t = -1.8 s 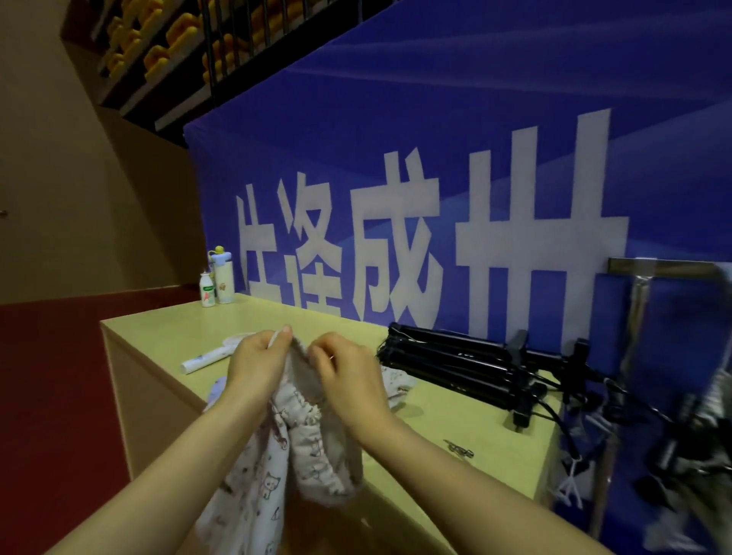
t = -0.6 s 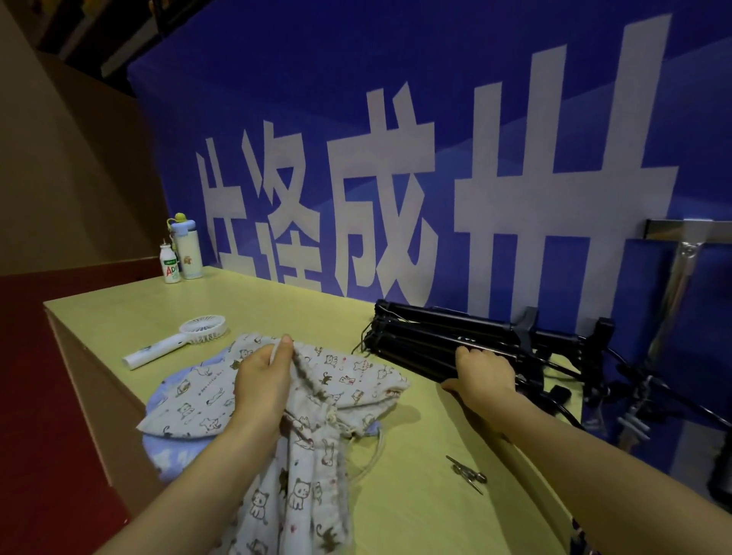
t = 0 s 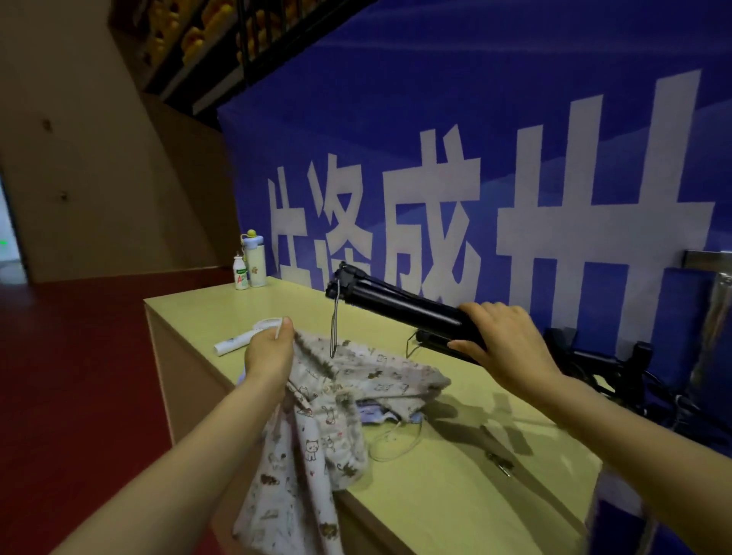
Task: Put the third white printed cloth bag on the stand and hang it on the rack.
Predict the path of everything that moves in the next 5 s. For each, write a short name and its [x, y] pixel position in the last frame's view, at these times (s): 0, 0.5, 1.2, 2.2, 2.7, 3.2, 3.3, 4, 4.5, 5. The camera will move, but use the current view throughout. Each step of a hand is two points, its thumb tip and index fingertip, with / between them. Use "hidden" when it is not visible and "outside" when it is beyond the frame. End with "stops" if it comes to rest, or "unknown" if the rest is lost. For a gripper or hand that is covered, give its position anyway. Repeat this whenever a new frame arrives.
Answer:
white cat-print drawstring bag: [303, 458] [243, 452] [266, 461] [350, 526] outside hidden hidden outside outside outside
black hand pump with hose: [457, 326] [401, 347] [337, 298] [339, 328] [628, 345] outside outside outside outside outside
left hand: [284, 316]/[287, 342] [268, 287]/[266, 319] [280, 290]/[292, 316] [283, 238]/[323, 263] unknown
right hand: [444, 338]/[453, 304] [404, 371]/[396, 326] [325, 323]/[301, 300] [391, 294]/[371, 321] [651, 247]/[660, 291] outside outside outside outside outside

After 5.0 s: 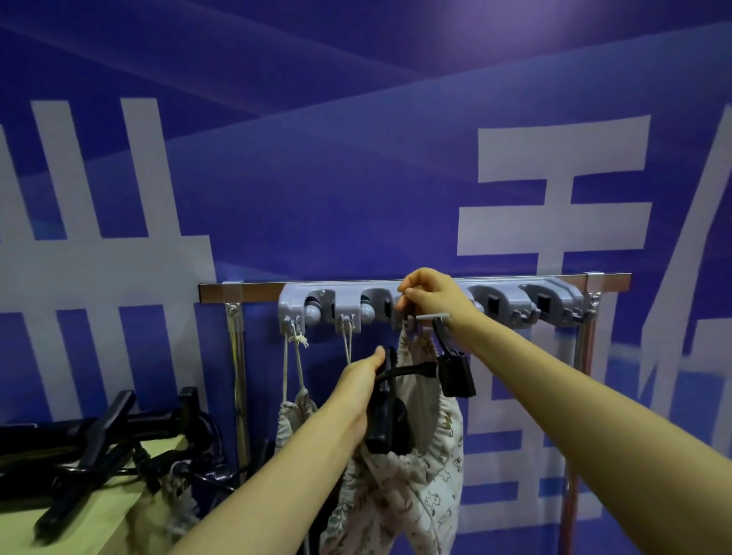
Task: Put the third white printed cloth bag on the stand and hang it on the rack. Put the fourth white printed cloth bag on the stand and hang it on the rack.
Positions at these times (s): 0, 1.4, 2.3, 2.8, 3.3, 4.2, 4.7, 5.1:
white cat-print drawstring bag: [421, 490] [386, 502] hidden hidden hidden hidden hidden hidden
left hand: [386, 344]/[405, 366] outside outside outside outside unknown
right hand: [411, 289]/[401, 291] outside outside outside outside unknown

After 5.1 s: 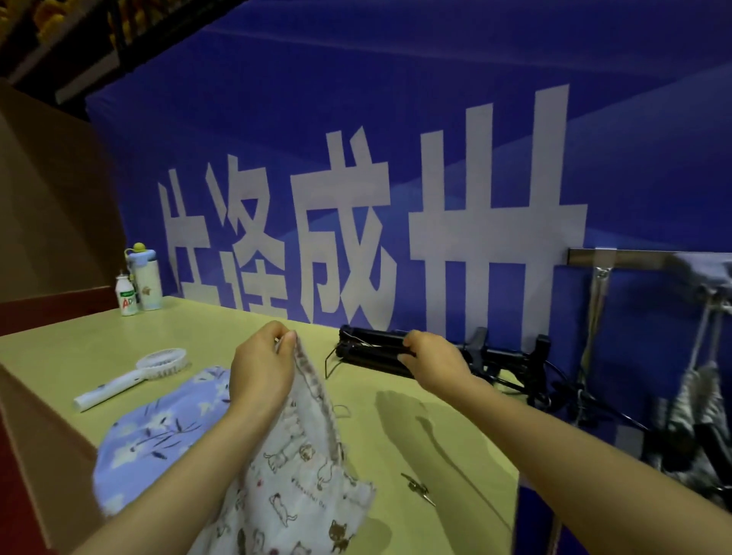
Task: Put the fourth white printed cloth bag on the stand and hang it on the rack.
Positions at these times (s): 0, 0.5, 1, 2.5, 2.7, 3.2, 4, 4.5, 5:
white cat-print drawstring bag: [292, 475] [301, 467] [297, 463] [235, 497] [246, 493] [192, 451] [198, 455] [135, 491] [178, 539]
black hand pump with hose: [400, 359] [413, 362] [412, 366] [366, 382] [363, 380] [385, 375] [333, 339] [89, 269] [90, 393]
left hand: [285, 325]/[285, 345] [291, 341]/[291, 357] [276, 342]/[279, 358] [262, 334]/[260, 354] [290, 340]/[283, 361] [331, 346]/[325, 363] [280, 327]/[285, 351] outside/[34, 302] [49, 301]/[83, 324]
right hand: [399, 353]/[404, 351] [410, 365]/[421, 353] [403, 373]/[421, 361] [363, 396]/[371, 370] [355, 392]/[365, 363] [334, 407]/[350, 377] [394, 321]/[381, 340] [182, 331]/[197, 360] [146, 307]/[114, 323]

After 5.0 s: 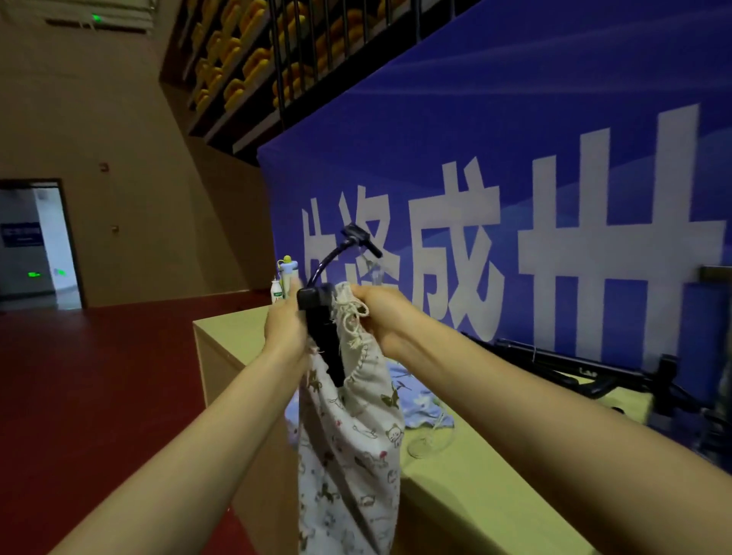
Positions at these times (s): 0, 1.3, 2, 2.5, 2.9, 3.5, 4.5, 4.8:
white cat-print drawstring bag: [349, 446] outside outside outside outside outside outside outside
black hand pump with hose: [324, 338] outside hidden outside outside outside outside outside
left hand: [298, 288]/[315, 301] outside/[671, 235] outside outside outside outside outside outside
right hand: [346, 294]/[335, 300] outside outside outside outside outside outside outside

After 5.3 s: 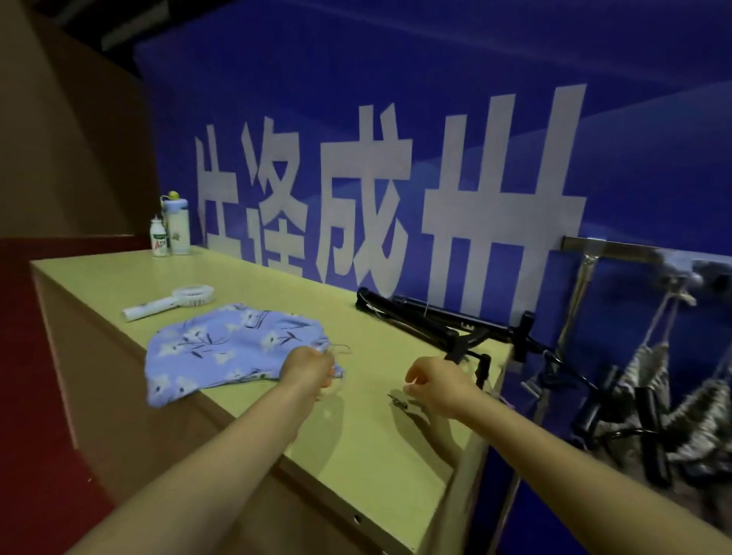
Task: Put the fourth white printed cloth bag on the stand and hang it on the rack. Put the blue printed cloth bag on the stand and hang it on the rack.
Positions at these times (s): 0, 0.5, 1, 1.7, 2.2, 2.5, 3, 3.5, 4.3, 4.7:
blue floral drawstring bag: [229, 347] [229, 347] [231, 354] [217, 355] [207, 338] [195, 357] [196, 369] [170, 397] [239, 405] [275, 397]
small metal inflation needle: [398, 402] [398, 402] [390, 393] [357, 325] [314, 313] [283, 303] [217, 283] hidden hidden hidden
left hand: [327, 360]/[335, 366] [316, 357]/[298, 359] [323, 351]/[294, 346] [279, 301]/[274, 320] [184, 267]/[187, 285] [157, 235]/[187, 263] [104, 283]/[93, 304] [118, 267]/[90, 281] [254, 273]/[233, 283] [300, 274]/[284, 286]
right hand: [401, 384]/[404, 377] [398, 393]/[401, 390] [400, 387]/[397, 384] [357, 327]/[348, 336] [237, 253]/[225, 256] [152, 270]/[131, 277] [228, 285]/[219, 305] [156, 335]/[154, 340] [268, 326]/[277, 341] [410, 321]/[419, 317]

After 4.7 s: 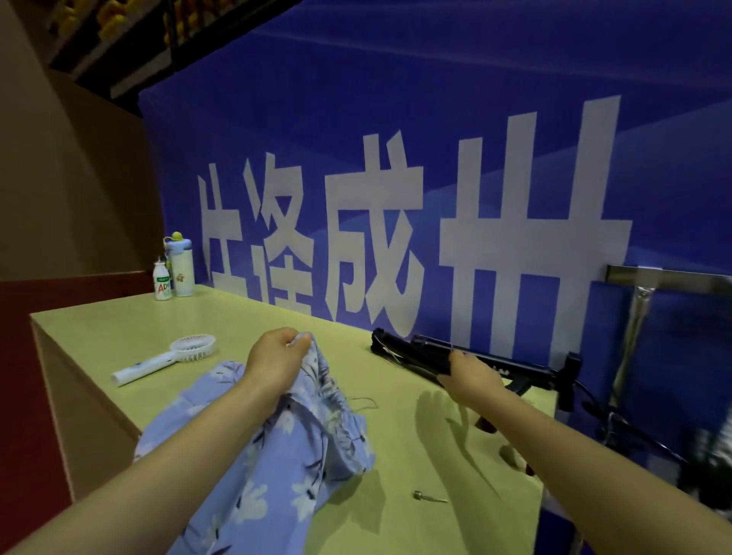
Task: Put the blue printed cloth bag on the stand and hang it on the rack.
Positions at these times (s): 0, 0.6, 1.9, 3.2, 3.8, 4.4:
blue floral drawstring bag: [286, 458] [264, 456] [21, 545] outside [171, 532] outside
black hand pump with hose: [440, 368] [445, 366] [242, 374] [125, 372] [82, 381] [85, 298]
left hand: [308, 331]/[290, 350] [289, 352]/[278, 365] [48, 390]/[67, 395] [164, 357]/[141, 351] [157, 366]/[128, 372] [159, 293]/[111, 286]
right hand: [437, 373]/[447, 366] [461, 383]/[462, 372] [322, 369]/[294, 334] [155, 492]/[191, 506] [199, 389]/[188, 402] [268, 330]/[252, 325]

